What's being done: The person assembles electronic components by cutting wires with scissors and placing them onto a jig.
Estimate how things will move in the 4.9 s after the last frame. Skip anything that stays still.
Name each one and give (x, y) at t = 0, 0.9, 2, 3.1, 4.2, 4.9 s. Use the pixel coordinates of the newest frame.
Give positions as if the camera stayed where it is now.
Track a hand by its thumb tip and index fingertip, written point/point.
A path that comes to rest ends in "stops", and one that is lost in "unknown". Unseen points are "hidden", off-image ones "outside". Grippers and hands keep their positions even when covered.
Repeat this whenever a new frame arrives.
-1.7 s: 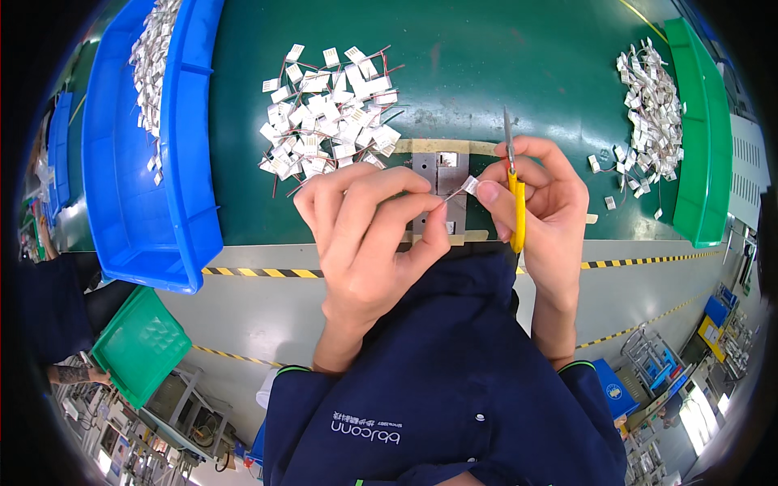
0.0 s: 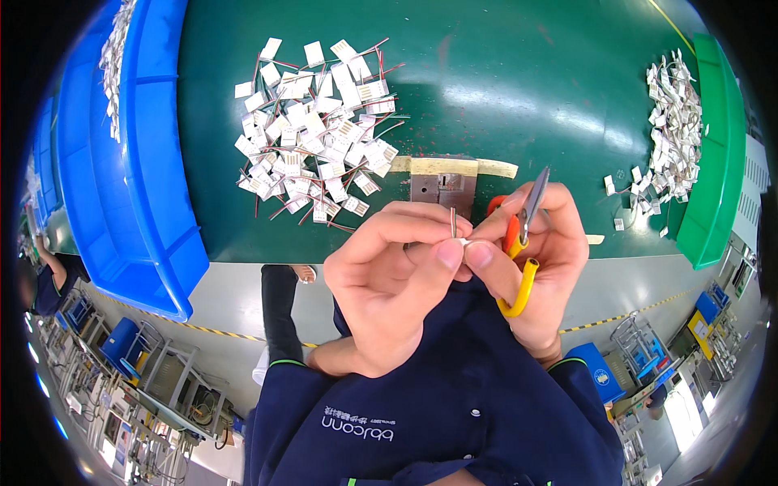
yellow and orange scissors: (520, 241) (504, 267) (531, 286) (559, 251) (583, 263) (563, 271)
white USB connector with wires: (463, 242) (454, 256) (459, 290) (454, 285) hidden hidden
left hand: (454, 250)/(452, 231) (448, 252)/(440, 250) (455, 275)/(439, 273) (452, 270)/(429, 273) unknown
right hand: (473, 257)/(509, 202) (471, 270)/(491, 221) (511, 293)/(503, 265) (529, 255)/(521, 226) (563, 252)/(562, 231) (541, 264)/(543, 248)

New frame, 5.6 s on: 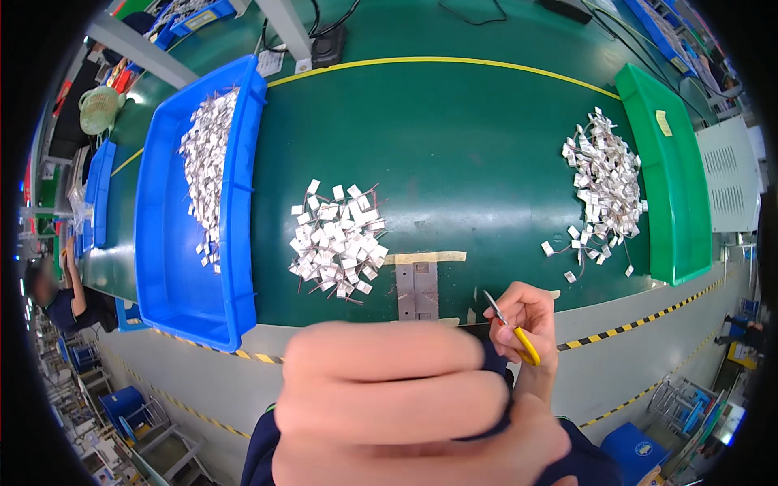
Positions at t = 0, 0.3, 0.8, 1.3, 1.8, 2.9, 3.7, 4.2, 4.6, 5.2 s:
yellow and orange scissors: (515, 330) (512, 332) (511, 337) (521, 354) (506, 345) (495, 344) (521, 283) (503, 294) (503, 291) (503, 286)
left hand: (530, 423)/(567, 478) (500, 457)/outside (486, 393)/(522, 463) (503, 373)/(510, 298) (452, 356)/(430, 348) (526, 429)/(478, 443) (459, 362)/(409, 379) (385, 386)/(366, 392) (352, 375)/(347, 380) (366, 367)/(360, 370)
right hand: (496, 328)/(497, 312) (495, 332)/(494, 318) (493, 337)/(495, 322) (488, 336)/(490, 320) (487, 342)/(489, 329) (476, 345)/(477, 332) (510, 272)/(520, 255) (501, 293)/(499, 280) (498, 291)/(501, 280) (497, 284)/(503, 274)

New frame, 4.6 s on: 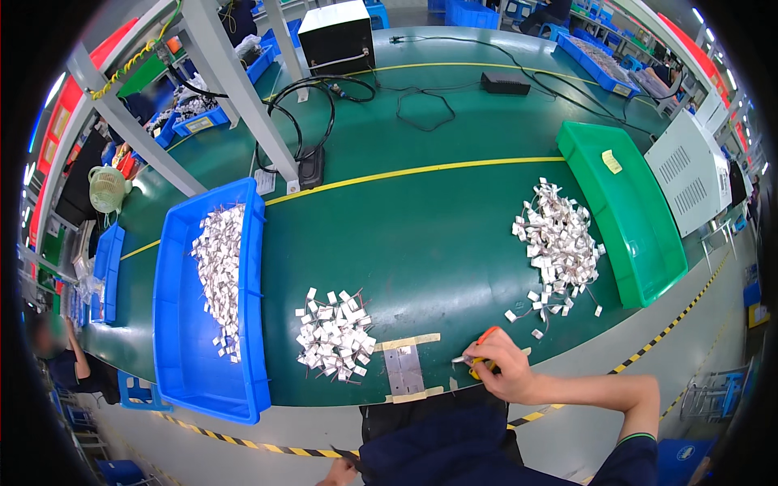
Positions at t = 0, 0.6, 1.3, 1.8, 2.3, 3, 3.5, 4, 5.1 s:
yellow and orange scissors: (477, 360) (476, 355) (474, 356) (475, 366) (487, 366) (508, 352) (519, 346) (573, 313) (531, 345)
left hand: (361, 457)/(357, 461) (374, 448)/(369, 451) (367, 452)/(364, 451) (355, 400)/(357, 402) (358, 396)/(358, 398) (371, 393)/(371, 396) (365, 380)/(364, 381) (364, 374)/(365, 375) (365, 377)/(359, 371)
right hand: (474, 361)/(472, 351) (472, 355)/(472, 346) (472, 353)/(470, 343) (472, 367)/(470, 358) (485, 360)/(478, 354) (508, 346)/(512, 336) (515, 339)/(524, 327) (570, 316)/(578, 300) (505, 338)/(524, 320)

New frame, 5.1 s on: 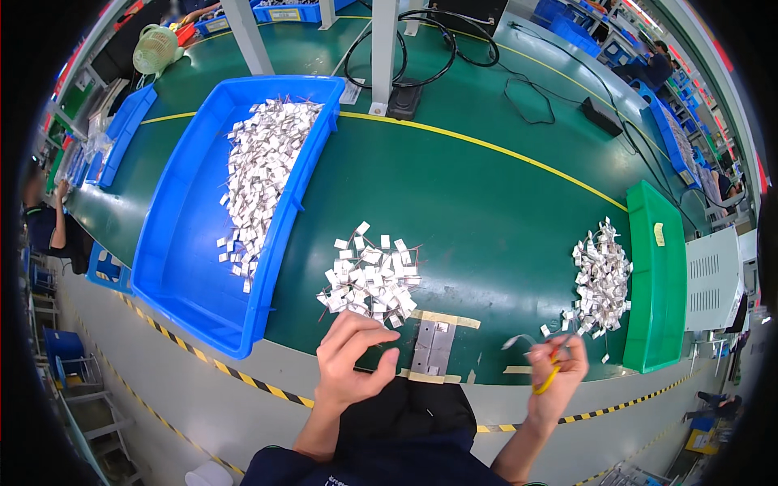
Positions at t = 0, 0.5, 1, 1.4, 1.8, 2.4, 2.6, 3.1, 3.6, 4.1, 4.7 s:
yellow and orange scissors: (553, 367) (476, 398) (474, 397) (484, 401) (471, 365) (465, 332) (461, 320) (457, 319) (476, 323) (483, 365) (476, 365)
white USB connector with wires: (511, 344) (452, 393) (457, 389) (452, 387) (442, 357) (439, 329) stops
left hand: (391, 345)/(389, 337) (438, 398)/(445, 387) (441, 404)/(446, 387) (438, 401)/(442, 390) (426, 370)/(429, 365) (422, 349)/(424, 342) (421, 349)/(425, 341) (420, 356)/(420, 353) (422, 368)/(415, 369) stops
right hand: (533, 351)/(555, 341) (451, 397)/(468, 377) (450, 401)/(470, 370) (458, 394)/(475, 375) (453, 363)/(470, 342) (454, 331)/(467, 310) (448, 330)/(463, 302) (447, 327)/(456, 296) (460, 335)/(471, 306) (476, 367)/(471, 362) (470, 363)/(467, 362)

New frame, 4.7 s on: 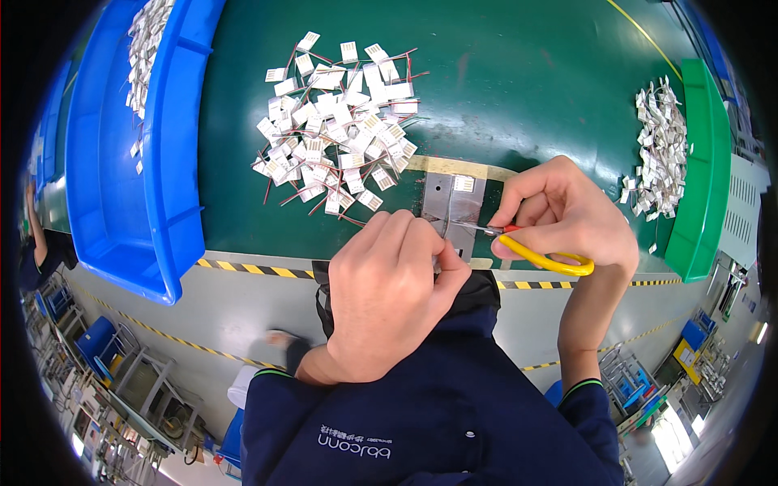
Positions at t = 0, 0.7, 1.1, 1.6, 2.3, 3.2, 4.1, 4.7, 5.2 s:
yellow and orange scissors: (517, 243) (508, 241) (512, 241) (529, 235) (525, 246) (500, 273) (524, 306) (523, 303) (520, 301)
white USB connector with wires: hidden hidden hidden (443, 269) (474, 249) (457, 265) (458, 317) (456, 314) (454, 312)
left hand: (434, 248)/(423, 257) (431, 246)/(426, 256) (437, 252)/(427, 265) (435, 248)/(423, 242) (456, 259)/(455, 241) (447, 254)/(449, 259) (460, 288)/(449, 290) stops
right hand: (508, 241)/(503, 237) (504, 239)/(498, 234) (508, 239)/(503, 231) (506, 265)/(507, 203) (486, 263)/(511, 205) (469, 274)/(496, 230) (512, 304)/(500, 286) (510, 304)/(501, 284) (510, 304)/(501, 279)

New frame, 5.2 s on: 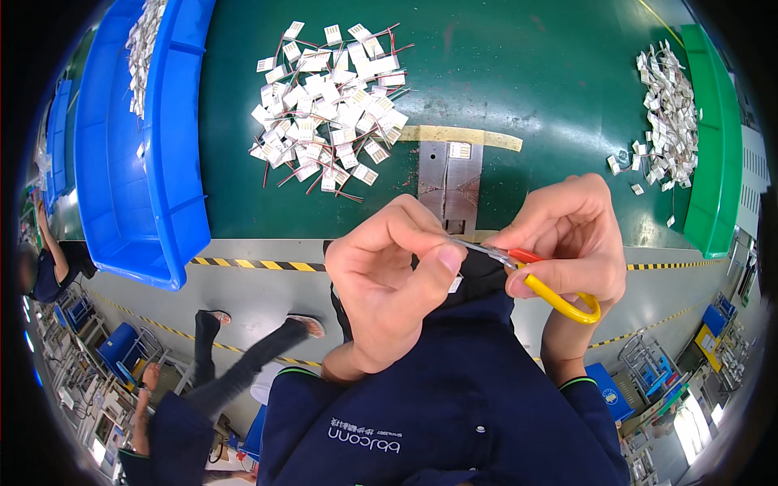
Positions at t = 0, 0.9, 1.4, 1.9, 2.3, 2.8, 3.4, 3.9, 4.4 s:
yellow and orange scissors: (528, 272) (522, 226) (535, 228) (513, 247) (510, 254) (540, 229) (535, 221) (528, 204) (525, 224)
white USB connector with wires: (455, 284) (472, 227) (487, 232) (459, 235) (459, 245) hidden hidden hidden hidden
white USB connector with wires: (459, 151) (459, 151) (459, 151) (459, 151) (459, 151) (459, 151) (458, 150) (491, 214) (483, 242)
left hand: (456, 254)/(445, 257) (457, 232)/(463, 217) (463, 234)/(464, 223) (447, 232)/(451, 230) (453, 240)/(448, 240) (421, 192)/(397, 171) (420, 183)/(421, 174) (455, 250)/(451, 225) (467, 233)/(454, 219)
right hand: (518, 276)/(505, 249) (476, 251)/(500, 190) (493, 247)/(520, 188) (467, 253)/(504, 200) (468, 263)/(494, 208) (500, 238)/(527, 185) (501, 222)/(525, 178) (502, 207)/(513, 174) (495, 227)/(513, 178)

